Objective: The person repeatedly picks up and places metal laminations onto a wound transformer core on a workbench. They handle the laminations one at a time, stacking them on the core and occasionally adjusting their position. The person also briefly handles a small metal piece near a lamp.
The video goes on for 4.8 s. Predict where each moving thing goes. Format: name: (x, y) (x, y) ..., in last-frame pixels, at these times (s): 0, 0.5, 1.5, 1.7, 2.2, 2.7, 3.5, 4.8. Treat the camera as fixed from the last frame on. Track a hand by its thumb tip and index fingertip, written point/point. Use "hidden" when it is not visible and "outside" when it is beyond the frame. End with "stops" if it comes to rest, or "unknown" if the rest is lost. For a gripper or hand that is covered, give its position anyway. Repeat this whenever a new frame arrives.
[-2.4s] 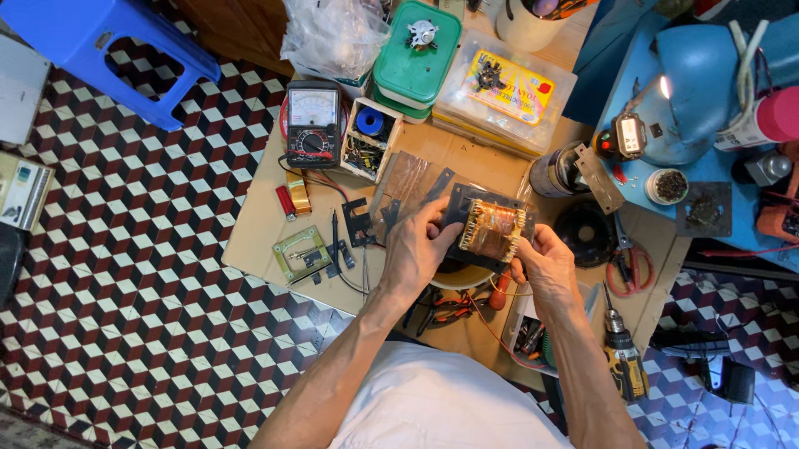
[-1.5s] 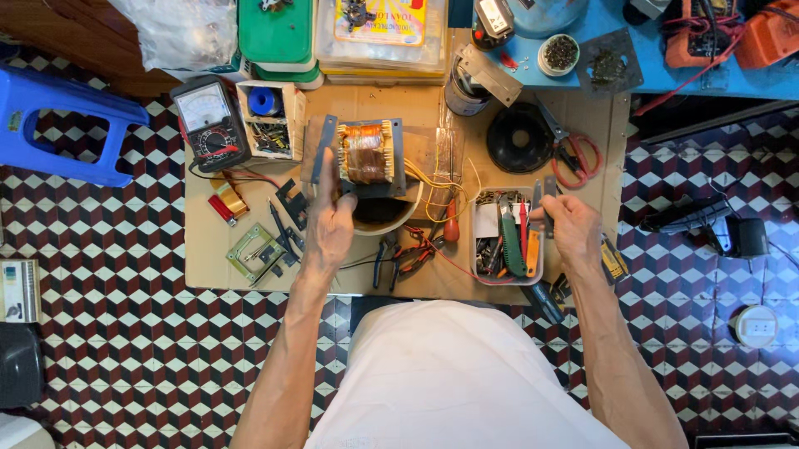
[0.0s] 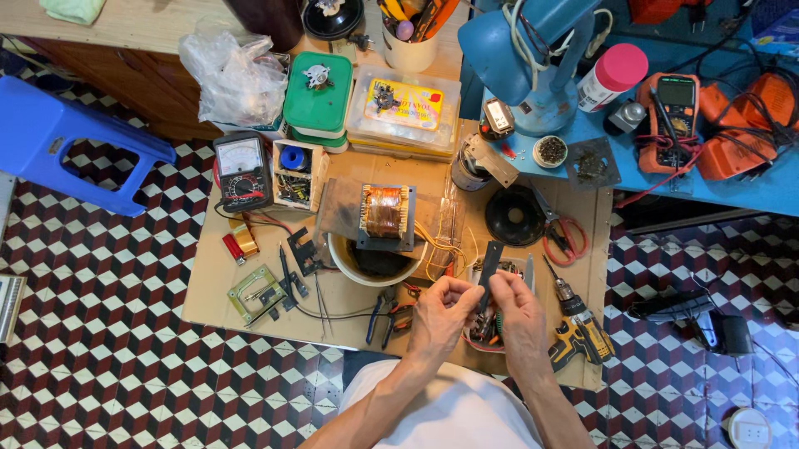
dark metal lamination strip: (489, 271) (483, 234) (471, 168) hidden hidden hidden hidden hidden
left hand: (479, 290)/(474, 294) (470, 326)/(455, 302) (388, 330)/(394, 322) (320, 311)/(336, 316) (297, 245)/(306, 240) (338, 194)/(343, 194) (321, 211)/(306, 185) (355, 261)/(361, 169)
right hand: (497, 281)/(484, 275) (496, 174)/(501, 173) (473, 180)/(483, 175) (453, 237)/(454, 238) (442, 276)/(434, 285) (437, 257)/(423, 260) (433, 220)/(438, 221) (415, 205)/(412, 219)

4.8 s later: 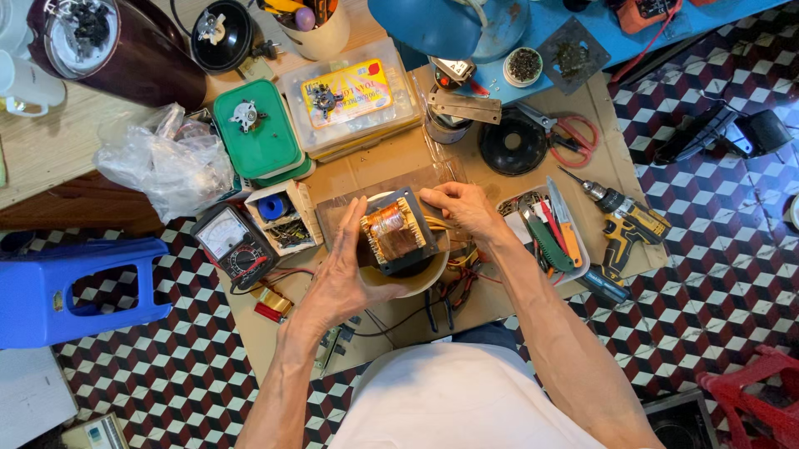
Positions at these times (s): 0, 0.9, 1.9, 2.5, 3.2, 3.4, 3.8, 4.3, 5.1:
copper-wound transformer: (396, 232) (431, 232) (575, 243) (596, 249) stops
small brown board: (367, 237) (383, 219) (520, 247) (523, 255) stops
dark metal lamination strip: hidden hidden hidden hidden hidden (407, 254) (418, 228) (471, 107) hidden
stack of metal lamination strips: (466, 106) (466, 106) (466, 106) (466, 106) (466, 106) (466, 106) (466, 106) (466, 106) (482, 90)
left hand: (404, 294)/(359, 196) (382, 224)/(359, 202) (524, 246)/(502, 233) (408, 263)/(398, 250) (385, 228)/(387, 223) (387, 240)/(401, 236) (394, 217)/(414, 210) (461, 122)/(449, 121) (465, 71)/(439, 62)
right hand: (425, 192)/(426, 204) (470, 210)/(455, 211) (593, 214)/(579, 217) (666, 234)/(662, 230) (550, 302)/(545, 283) (491, 269)/(480, 258) (449, 228)/(442, 223) (496, 108)/(494, 103) (492, 103)/(499, 108)

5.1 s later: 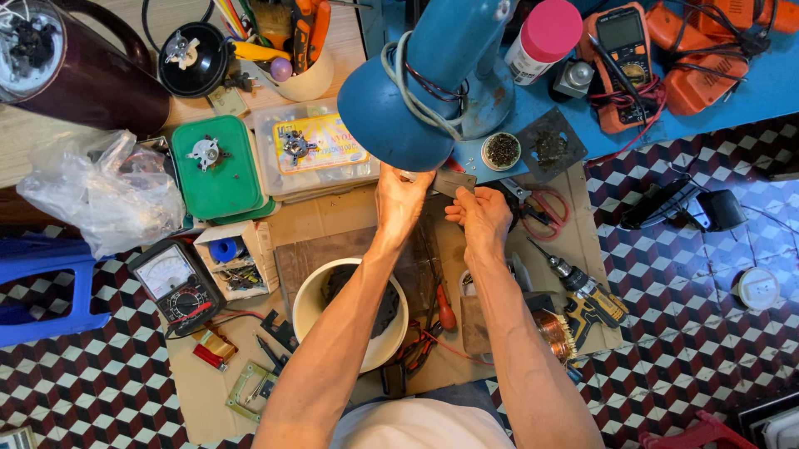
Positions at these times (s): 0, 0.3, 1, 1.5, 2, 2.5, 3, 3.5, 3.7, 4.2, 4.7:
stack of metal lamination strips: (449, 182) (451, 179) (453, 176) (444, 185) (438, 188) (438, 203) (438, 192) (437, 194) (423, 203) (410, 213) (413, 212)
left hand: (433, 164)/(409, 148) (439, 150)/(420, 140) (441, 145)/(421, 137) (419, 172)/(413, 164) (418, 164)/(409, 171) (419, 187)/(412, 188) (413, 179)/(412, 163) (410, 181)/(411, 166) (399, 177)/(403, 163) (388, 172)/(393, 166) (393, 183)/(399, 178)
right hand: (461, 189)/(470, 190) (461, 188)/(466, 191) (463, 185)/(466, 190) (465, 190)/(470, 191) (459, 196)/(465, 194) (469, 197)/(467, 197) (461, 205)/(466, 188) (460, 205)/(463, 196) (445, 214)/(444, 204) (419, 230)/(419, 213) (426, 229)/(423, 217)

